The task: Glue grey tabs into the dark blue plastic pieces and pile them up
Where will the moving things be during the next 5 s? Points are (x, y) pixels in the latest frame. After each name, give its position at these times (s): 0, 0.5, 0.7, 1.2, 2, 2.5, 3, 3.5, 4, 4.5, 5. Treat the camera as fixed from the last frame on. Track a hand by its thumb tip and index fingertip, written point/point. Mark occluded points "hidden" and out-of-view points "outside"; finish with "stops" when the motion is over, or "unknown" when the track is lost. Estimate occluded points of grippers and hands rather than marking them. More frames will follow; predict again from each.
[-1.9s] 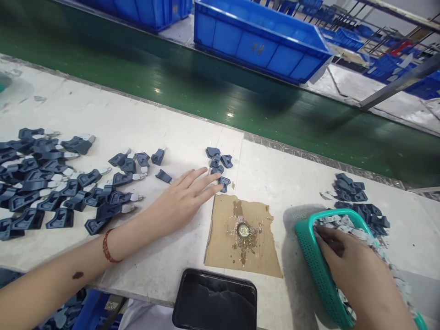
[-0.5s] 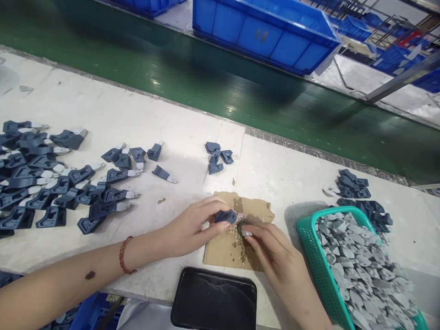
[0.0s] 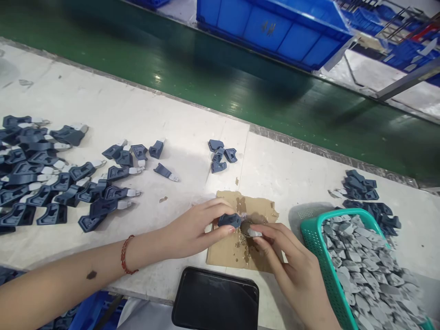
dark blue plastic piece: (230, 220) (230, 221) (230, 222) (231, 226) (226, 226) (224, 226) (206, 186) (184, 170) (165, 156) stops
dark blue plastic piece: (219, 167) (219, 167) (219, 167) (219, 167) (219, 167) (219, 167) (219, 167) (219, 167) (219, 168) (207, 180) (225, 211)
small grey tab: (252, 232) (253, 231) (252, 231) (255, 228) (242, 227) (240, 227) (217, 201) (196, 176) (177, 154) stops
small grey tab: hidden hidden hidden hidden hidden hidden hidden hidden hidden (327, 227) (286, 224)
left hand: (234, 228)/(239, 224) (234, 230)/(240, 227) (234, 230)/(240, 226) (237, 235)/(236, 234) (235, 231)/(230, 237) (234, 232)/(230, 237) (210, 190)/(209, 186) (194, 172)/(197, 158) (210, 184)/(219, 173) (208, 184)/(213, 174) (227, 219)/(233, 212)
right hand: (260, 241)/(251, 233) (256, 238)/(247, 232) (257, 239)/(248, 233) (255, 230)/(251, 226) (244, 232)/(239, 226) (242, 233)/(240, 244) (311, 223)/(305, 219) (337, 227)/(334, 228) (327, 225)/(326, 221) (323, 227)/(325, 229) (287, 222)/(283, 222)

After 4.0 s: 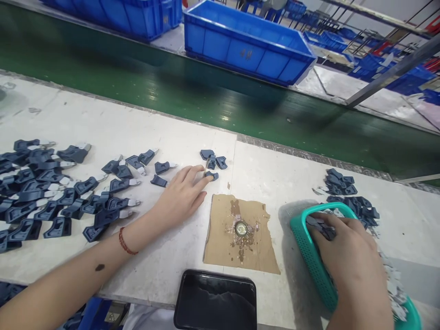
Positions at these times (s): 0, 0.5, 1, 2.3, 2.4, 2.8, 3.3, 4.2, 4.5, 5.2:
dark blue plastic piece: (211, 175) (201, 186) (217, 212) (219, 222) (220, 223) (219, 227) (219, 227) (216, 227) (217, 228) (185, 191)
small grey tab: hidden (312, 222) (271, 220) (240, 229) (242, 229) (242, 231) (233, 225) (228, 227) (229, 228) hidden
left hand: (204, 190)/(211, 180) (202, 190)/(206, 180) (220, 220)/(226, 213) (225, 230)/(232, 227) (225, 230)/(230, 228) (225, 233)/(228, 233) (226, 234)/(226, 236) (225, 232)/(215, 241) (226, 233)/(220, 240) (185, 176)/(189, 164)
right hand: (312, 221)/(313, 218) (308, 221)/(312, 224) (272, 218)/(270, 219) (246, 231)/(244, 239) (246, 231)/(244, 238) (250, 225)/(248, 234) (239, 220)/(236, 230) (229, 226)/(230, 243) (232, 227)/(232, 247) (317, 227)/(321, 220)

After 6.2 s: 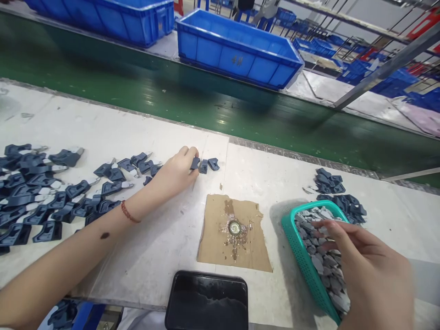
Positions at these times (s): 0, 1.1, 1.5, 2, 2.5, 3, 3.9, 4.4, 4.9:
dark blue plastic piece: (195, 164) (213, 215) (204, 209) (206, 215) (213, 218) (213, 218) (215, 227) (213, 228) (211, 229)
small grey tab: hidden (235, 221) (232, 219) (234, 221) (233, 222) (246, 224) (228, 225) (225, 225) (224, 230)
left hand: (194, 168)/(198, 162) (218, 220)/(225, 219) (218, 210)/(215, 209) (216, 214)/(212, 217) (219, 223)/(221, 223) (224, 223)/(225, 223) (226, 223)/(224, 233) (227, 221)/(218, 234) (223, 234)/(213, 244)
right hand: (321, 219)/(322, 228) (239, 222)/(239, 232) (239, 221)/(238, 232) (238, 222)/(235, 229) (236, 223)/(234, 228) (252, 215)/(246, 223) (232, 217)/(235, 237) (227, 216)/(229, 236) (228, 218)/(227, 242)

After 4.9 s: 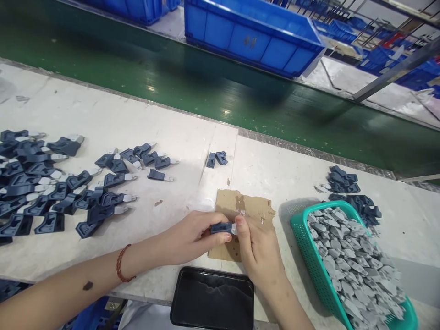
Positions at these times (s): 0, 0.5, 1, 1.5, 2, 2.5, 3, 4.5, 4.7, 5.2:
dark blue plastic piece: (221, 228) (223, 235) (181, 166) (173, 161) (166, 157) stops
dark blue plastic piece: (211, 160) (211, 160) (211, 160) (211, 160) (207, 168) (224, 218) (221, 222) hidden (226, 227) (224, 227)
small grey tab: (234, 229) (234, 234) (211, 203) (191, 176) (174, 153) stops
small grey tab: hidden hidden hidden hidden (292, 229) (263, 226) (268, 221) (253, 227) stops
left hand: (232, 234)/(221, 243) (235, 240)/(223, 249) (187, 169)/(188, 166) (190, 167)/(204, 157) (207, 173)/(212, 168) (235, 229)/(236, 224) (231, 234)/(239, 222) unknown
right hand: (238, 217)/(235, 241) (237, 222)/(234, 245) (318, 223)/(314, 221) (320, 224)/(317, 223) (297, 230)/(291, 227) (267, 218)/(261, 220) (269, 218)/(259, 216) (256, 231)/(254, 233) stops

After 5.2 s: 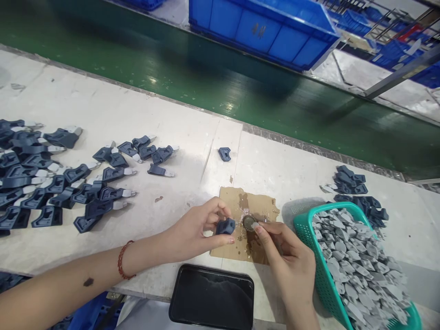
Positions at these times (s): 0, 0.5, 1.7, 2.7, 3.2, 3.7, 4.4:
dark blue plastic piece: (225, 226) (224, 229) (222, 229) (215, 212) (192, 182) (174, 159) (174, 159)
dark blue plastic piece: (225, 154) (225, 154) (225, 154) (225, 154) (225, 154) (225, 155) (228, 219)
small grey tab: (255, 225) (245, 229) (236, 227) (232, 210) hidden hidden (186, 161)
small grey tab: hidden hidden hidden hidden hidden (315, 223) (254, 222)
left hand: (235, 238)/(229, 225) (236, 237)/(235, 234) (234, 236)/(227, 238) (223, 212)/(219, 215) (188, 169)/(192, 156) (222, 158)/(227, 161) (234, 227)/(237, 228)
right hand: (257, 230)/(256, 234) (251, 226)/(250, 231) (241, 227)/(238, 233) (283, 221)/(274, 228) (313, 218)/(311, 219) (318, 224)/(311, 222) (258, 224)/(254, 230)

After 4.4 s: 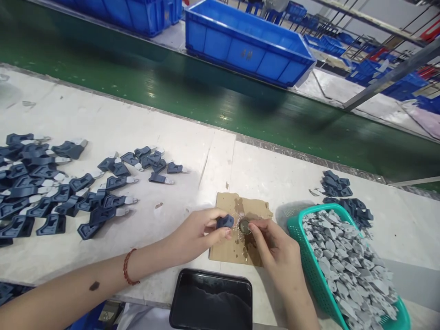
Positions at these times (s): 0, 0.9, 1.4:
dark blue plastic piece: (225, 222) (225, 228) (225, 231)
small grey tab: (250, 225) (254, 230) (238, 229)
right hand: (253, 227)/(250, 233) (260, 224)/(258, 234) (243, 224)/(239, 230)

